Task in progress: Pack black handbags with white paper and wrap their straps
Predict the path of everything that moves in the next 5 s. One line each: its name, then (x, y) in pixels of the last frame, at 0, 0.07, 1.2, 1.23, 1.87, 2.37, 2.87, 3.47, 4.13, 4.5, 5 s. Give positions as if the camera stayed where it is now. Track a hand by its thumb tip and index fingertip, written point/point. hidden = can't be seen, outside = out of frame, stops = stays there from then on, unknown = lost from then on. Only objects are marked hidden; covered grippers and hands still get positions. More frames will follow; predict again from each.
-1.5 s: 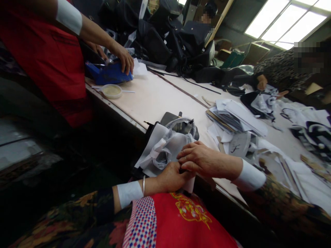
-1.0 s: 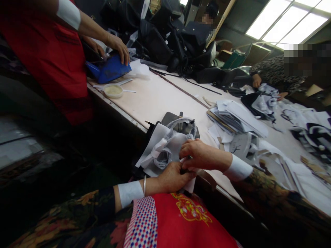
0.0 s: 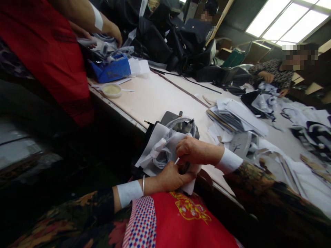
black handbag with white paper cover: (167, 143) (166, 143) (169, 144) (169, 144) (169, 145) (170, 145) (169, 144) (172, 144) (167, 151) (169, 142) (171, 145)
left hand: (193, 175)/(186, 177) (193, 175)/(185, 177) (196, 174)/(194, 170) (197, 174)/(194, 169) (194, 173)/(191, 173) (193, 174)/(194, 167) unknown
right hand: (178, 163)/(183, 165) (178, 163)/(184, 164) (180, 161)/(185, 163) (180, 161)/(185, 163) (186, 169)/(188, 170) (183, 169)/(177, 162) (180, 164)/(185, 164) (212, 179)/(204, 178) (182, 172)/(184, 172) (175, 171)/(177, 167) (181, 168)/(176, 161)

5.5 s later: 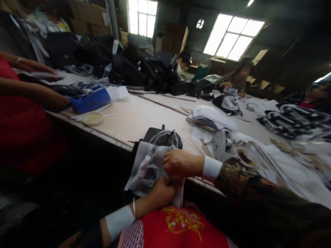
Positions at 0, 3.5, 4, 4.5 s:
black handbag with white paper cover: (156, 162) (154, 153) (155, 154) (155, 165)
right hand: (168, 180)/(171, 177) (168, 177)/(172, 175) (172, 180)/(176, 179) (174, 187)/(179, 186)

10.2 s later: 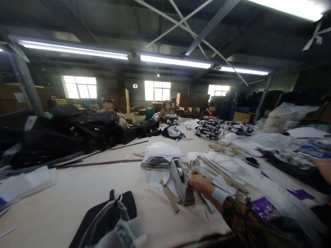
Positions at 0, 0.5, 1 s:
right hand: (189, 181)/(191, 185) (193, 192)/(195, 197) (183, 223)/(185, 231)

